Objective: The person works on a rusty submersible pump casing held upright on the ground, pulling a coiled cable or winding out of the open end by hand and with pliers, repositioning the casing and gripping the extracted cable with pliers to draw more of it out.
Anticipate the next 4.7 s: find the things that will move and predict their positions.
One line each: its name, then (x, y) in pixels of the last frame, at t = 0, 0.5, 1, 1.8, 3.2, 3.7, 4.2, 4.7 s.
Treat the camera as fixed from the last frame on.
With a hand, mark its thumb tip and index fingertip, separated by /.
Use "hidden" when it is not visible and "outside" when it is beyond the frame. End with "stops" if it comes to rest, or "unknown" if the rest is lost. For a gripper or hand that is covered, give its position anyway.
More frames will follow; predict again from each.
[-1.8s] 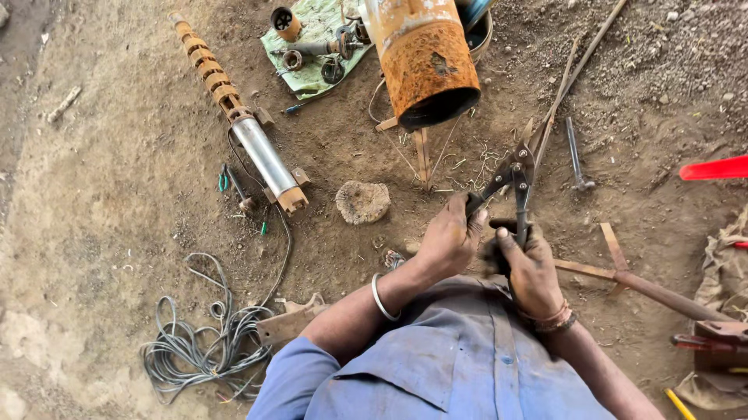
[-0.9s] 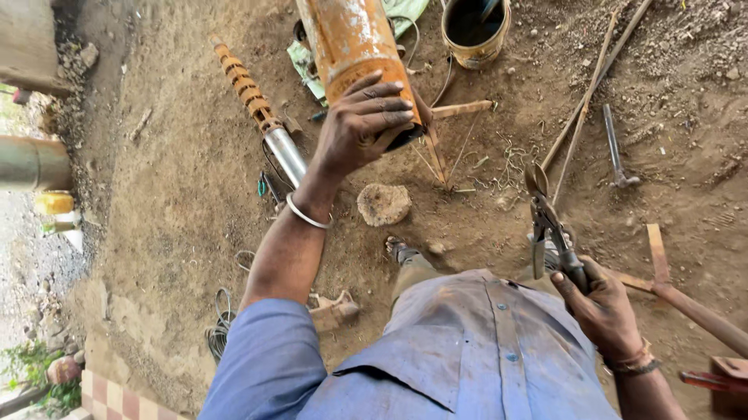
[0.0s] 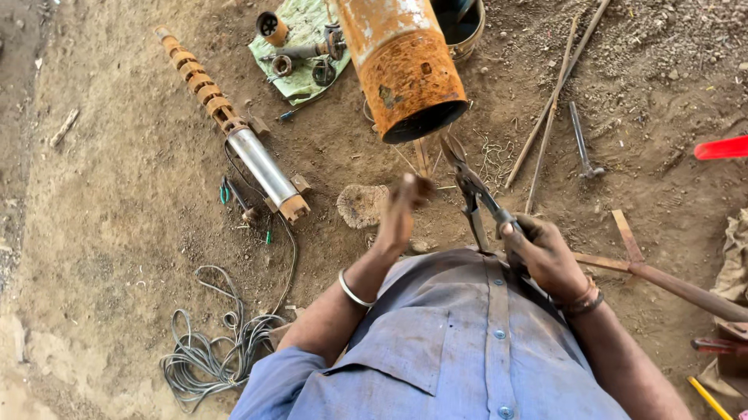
rusty cylindrical pump casing: (394, 41) (394, 41) (394, 41) (394, 41) outside (360, 5) outside outside
black-handled metal snips: (475, 192) (431, 166) (422, 154) (411, 157) (429, 166) (438, 179) (444, 169) (462, 190)
left hand: (406, 178)/(429, 188) (417, 196)/(429, 221) (408, 188)/(422, 213) (394, 196)/(411, 224) (404, 43)/(409, 66) (423, 45)/(429, 63) (420, 47)/(429, 55) (412, 40)/(415, 57)
right hand: (504, 228)/(500, 239) (472, 193)/(469, 212) (460, 181)/(452, 204) (448, 195)/(424, 194) (431, 190)/(431, 204) (436, 211)/(438, 213) (445, 208)/(442, 210) (468, 224)/(467, 224)

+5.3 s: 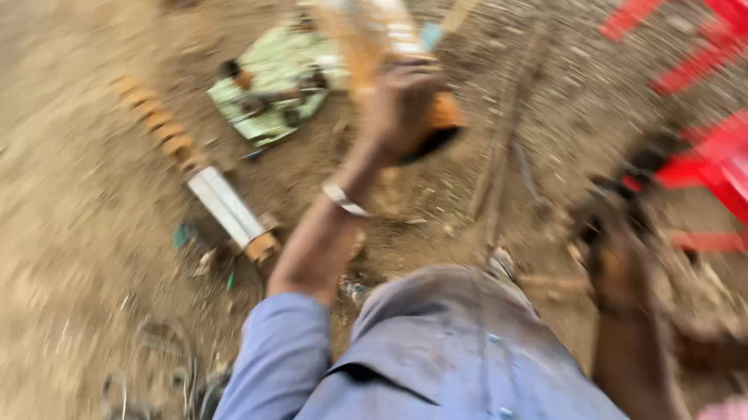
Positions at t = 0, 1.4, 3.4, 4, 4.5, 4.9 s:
rusty cylindrical pump casing: (380, 52) hidden hidden (374, 50) (353, 51) (347, 51)
black-handled metal snips: (631, 181) (255, 371) hidden (219, 166) (433, 44) (419, 65)
long screwdriver: hidden hidden (290, 187) (363, 234) (467, 239) (439, 208)
left hand: (442, 90)/(452, 87) (268, 360)/(272, 359) unknown
right hand: (609, 206)/(597, 190) (288, 295)/(286, 283) (293, 195)/(298, 195) (379, 244)/(389, 242) (474, 268)/(479, 257) (456, 243)/(454, 224)

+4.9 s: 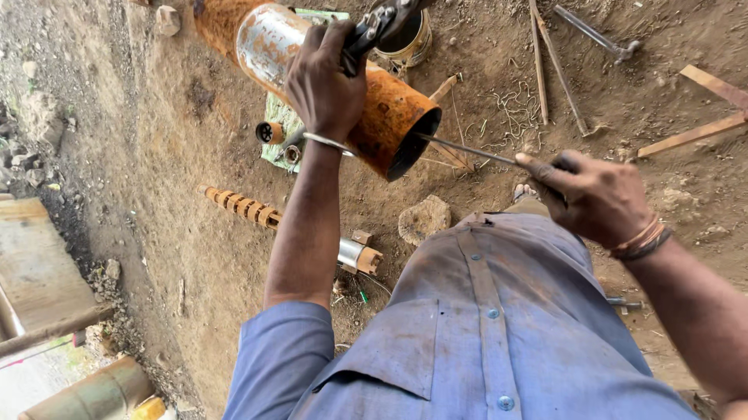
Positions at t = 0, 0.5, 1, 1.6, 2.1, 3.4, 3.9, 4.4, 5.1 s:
rusty cylindrical pump casing: (306, 68) (328, 85) (326, 85) (319, 88) (314, 87) (303, 83) (296, 73) stops
black-handled metal snips: (376, 28) (351, 58) (335, 65) (335, 63) (349, 53) (362, 47) (350, 41) (316, 61) outside
long screwdriver: (493, 157) (497, 143) (496, 139) (460, 148) (454, 148) (453, 205) (414, 102) (381, 115) (509, 168)
left hand: (364, 48)/(352, 24) (357, 44)/(343, 57) (340, 47)/(333, 70) (340, 57)/(322, 39) (346, 66)/(333, 49) (337, 75)/(329, 47) (335, 71)/(322, 27) (314, 83)/(290, 45) (352, 31)/outside
right hand: (535, 184)/(521, 164) (543, 160)/(531, 146) (524, 136)/(531, 151) (491, 158)/(486, 158) (483, 152)/(484, 151) (458, 214)/(470, 208) (413, 129)/(416, 87) (401, 100)/(378, 79) (491, 162)/(490, 163)

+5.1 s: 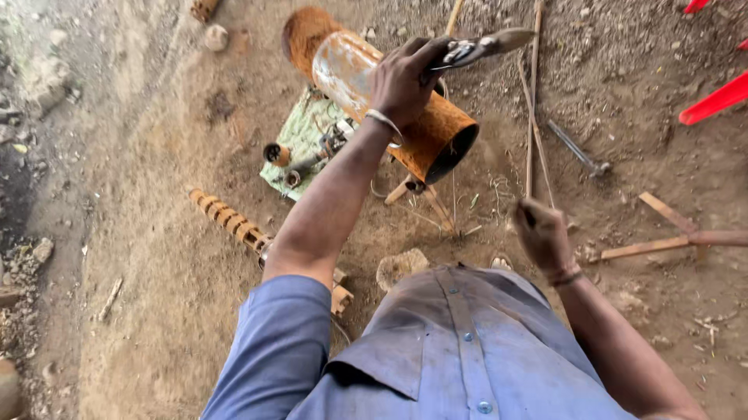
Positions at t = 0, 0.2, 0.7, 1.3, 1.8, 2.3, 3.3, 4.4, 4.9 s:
rusty cylindrical pump casing: (376, 91) (375, 90) (380, 102) (380, 110) (379, 106) (376, 101) (370, 101) stops
black-handled metal snips: (467, 51) (472, 74) (446, 73) (399, 82) (412, 73) (432, 73) (417, 74) (423, 68) (427, 58)
long screwdriver: (526, 210) (487, 220) (503, 166) (495, 163) (482, 174) (470, 194) (450, 204) (537, 178) (475, 119)
left hand: (440, 68)/(448, 39) (447, 85)/(456, 63) (439, 80)/(438, 63) (407, 78)/(396, 75) (406, 83)/(403, 61) (412, 89)/(400, 68) (391, 82)/(389, 73) (394, 85)/(391, 69) (403, 69)/(399, 56)
right hand: (512, 202)/(510, 203) (521, 232)/(516, 224) (550, 180)/(524, 168) (538, 168)/(531, 172) (515, 185)/(518, 195) (494, 209)/(497, 216) (463, 217)/(475, 230) (482, 206)/(480, 213) (447, 148)/(452, 161)

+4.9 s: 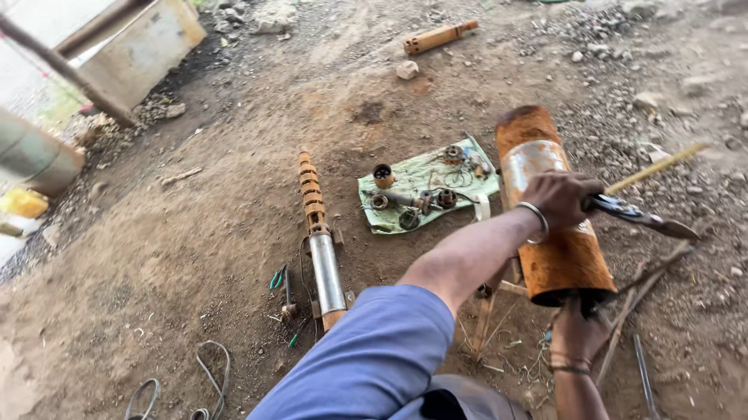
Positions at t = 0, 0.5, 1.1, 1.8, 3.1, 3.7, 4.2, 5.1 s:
rusty cylindrical pump casing: (549, 204) (559, 207) (551, 214) (545, 204) (549, 209) (550, 209) (540, 206) (518, 229)
black-handled metal snips: (629, 212) (640, 216) (608, 211) (606, 208) (583, 168) (616, 223) (601, 217) (523, 192)
long screwdriver: (625, 288) (612, 381) (611, 297) (607, 311) (620, 379) (590, 372) (621, 341) (583, 334)
left hand: (600, 206)/(603, 194) (606, 199)/(596, 202) (591, 211)/(599, 195) (582, 205)/(589, 193) (566, 180)/(570, 161) (591, 216)/(609, 195) (573, 209)/(581, 191) (540, 197)/(528, 192)
right hand: (577, 291)/(572, 304) (593, 392)/(591, 404) (548, 299)/(551, 307) (549, 317)/(548, 315) (625, 375)/(626, 360) (609, 415)/(603, 394) (651, 363)/(647, 376) (607, 358)/(601, 362)

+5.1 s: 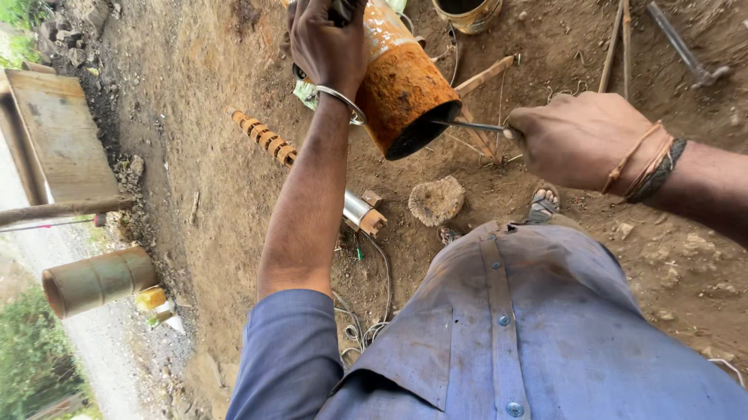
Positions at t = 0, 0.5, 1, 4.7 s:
black-handled metal snips: (341, 9) (338, 12) (362, 9) hidden
long screwdriver: (491, 127) (503, 129) (483, 150) (543, 199)
left hand: outside/(346, 3) outside/(339, 14) (375, 6)/outside unknown
right hand: (523, 136)/(527, 138) (509, 131)/(526, 152) (501, 171)/(513, 170) (507, 185)/(517, 200)

